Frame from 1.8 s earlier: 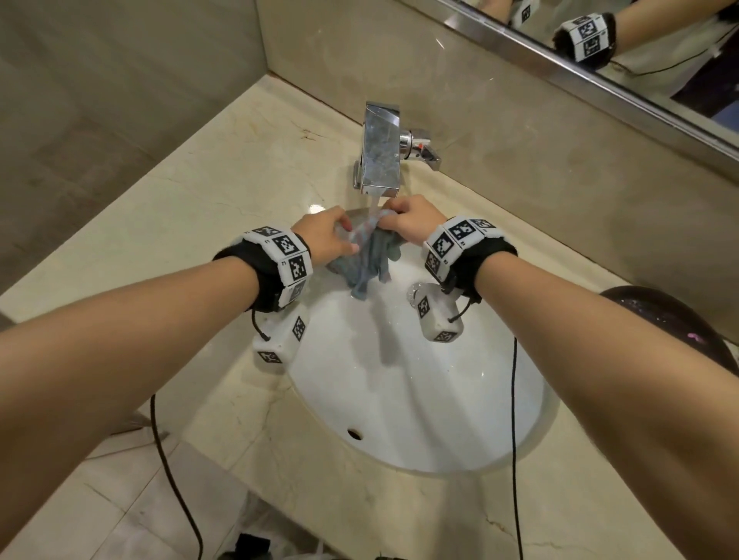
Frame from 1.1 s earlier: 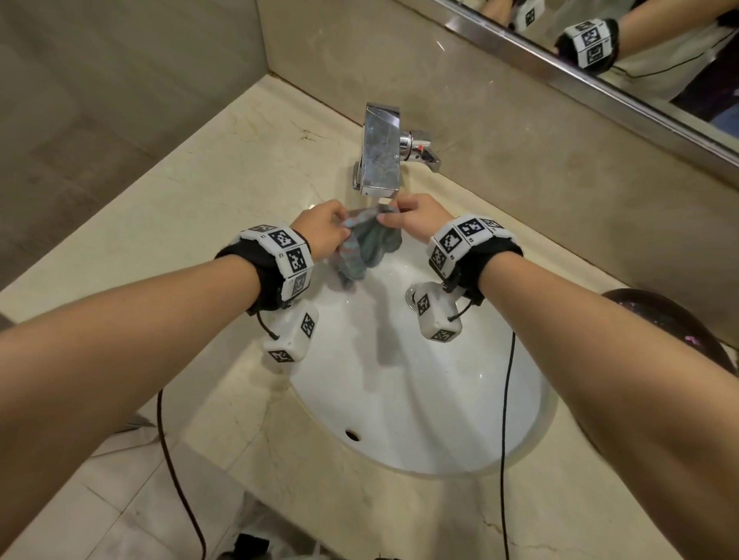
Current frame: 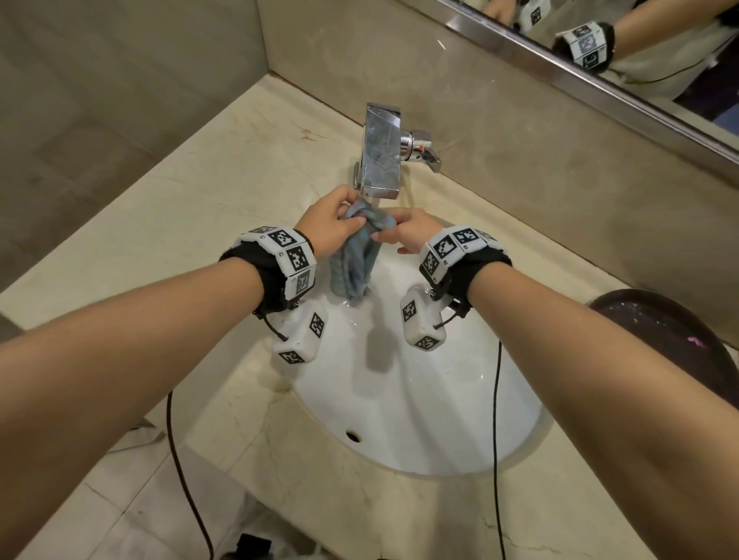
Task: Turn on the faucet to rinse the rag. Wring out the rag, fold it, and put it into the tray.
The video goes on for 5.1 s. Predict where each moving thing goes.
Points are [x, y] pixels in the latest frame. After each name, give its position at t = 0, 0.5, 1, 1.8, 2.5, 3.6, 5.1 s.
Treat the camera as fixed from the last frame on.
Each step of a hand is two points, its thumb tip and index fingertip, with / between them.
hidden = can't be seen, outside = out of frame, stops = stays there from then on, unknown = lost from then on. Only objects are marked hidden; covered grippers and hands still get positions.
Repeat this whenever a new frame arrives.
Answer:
blue and pink striped rag: [357, 251] [381, 255] [374, 253] [363, 252] [372, 251] [369, 265] [408, 217]
left hand: [362, 218]/[364, 212] [373, 237]/[368, 204] [357, 202]/[362, 207] [339, 208]/[331, 210] [358, 232]/[367, 219] [360, 234]/[376, 223] [400, 257]/[402, 244]
right hand: [375, 234]/[371, 221] [380, 232]/[366, 211] [384, 249]/[383, 231] [369, 232]/[389, 222] [379, 245]/[369, 222] [430, 188]/[421, 169] [446, 207]/[428, 169]

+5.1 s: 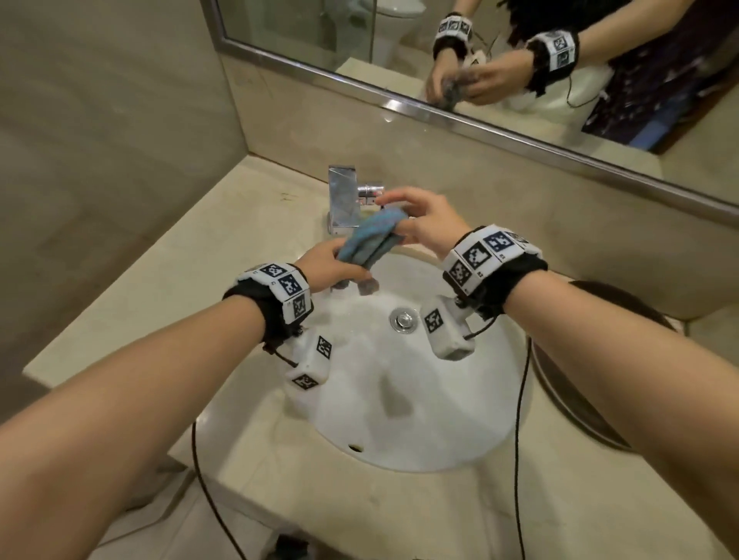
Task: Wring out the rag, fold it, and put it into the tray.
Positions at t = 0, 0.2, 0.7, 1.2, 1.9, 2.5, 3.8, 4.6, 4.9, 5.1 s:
blue and pink striped rag: [369, 244] [391, 245] [382, 268] [377, 284] [379, 280] [389, 257] [372, 256] [371, 274] [347, 276] [323, 290]
left hand: [369, 276]/[368, 265] [374, 267]/[378, 253] [381, 263]/[379, 263] [385, 300]/[387, 292] [362, 278]/[363, 280] [389, 295]/[384, 282] [379, 278]/[377, 267] [356, 290]/[359, 267] [343, 284]/[343, 257] [304, 263]/[312, 269]
right hand: [397, 231]/[378, 206] [415, 259]/[408, 239] [381, 298]/[372, 277] [385, 274]/[377, 261] [379, 290]/[388, 295] [392, 264]/[390, 235] [391, 268]/[373, 230] [377, 283]/[379, 262] [347, 293]/[358, 267] [333, 292]/[334, 256]

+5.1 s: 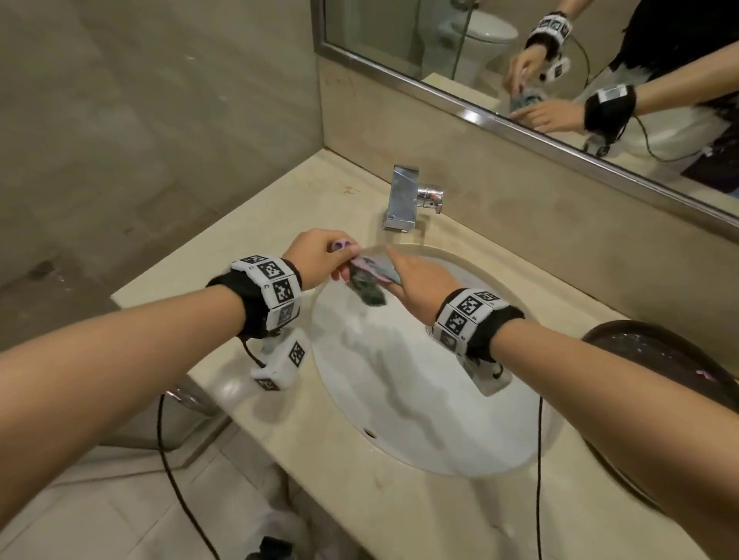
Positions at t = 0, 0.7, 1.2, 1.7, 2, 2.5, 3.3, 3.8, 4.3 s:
blue and pink striped rag: [368, 275] [282, 220] [229, 207] [224, 175] [231, 191] [230, 173] [224, 170] [222, 272] [233, 278]
left hand: [356, 245]/[362, 253] [244, 225]/[236, 187] [232, 193]/[229, 188] [202, 161]/[206, 150] [198, 123]/[200, 119] [164, 103]/[169, 108] [154, 125]/[117, 110] [164, 297]/[148, 281] [159, 285]/[155, 279]
right hand: [377, 278]/[384, 246] [288, 182]/[278, 180] [265, 171]/[271, 171] [290, 150]/[287, 151] [270, 173]/[288, 175] [314, 137]/[313, 141] [305, 132]/[307, 134] [295, 276]/[302, 270] [297, 254]/[300, 252]

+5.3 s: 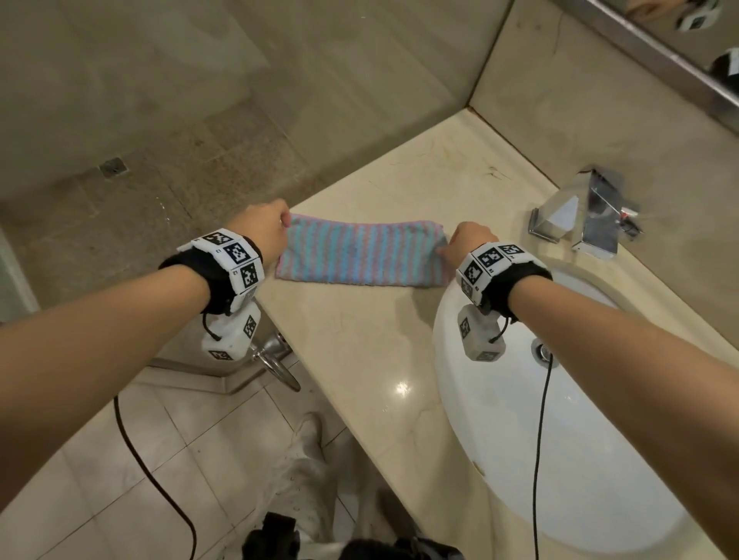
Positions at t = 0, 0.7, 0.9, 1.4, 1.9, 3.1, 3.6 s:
blue and pink striped rag: [361, 252] [361, 255] [358, 256] [319, 251] [318, 253] [628, 316] outside
left hand: [275, 225]/[284, 224] [303, 254]/[312, 251] [323, 257]/[330, 254] [287, 234]/[286, 237] [299, 254]/[282, 236] [606, 244]/[619, 302] outside
right hand: [444, 245]/[453, 252] [420, 264]/[435, 260] [417, 261]/[432, 265] [329, 238]/[346, 227] [359, 238]/[362, 247] [689, 300]/[680, 263] outside

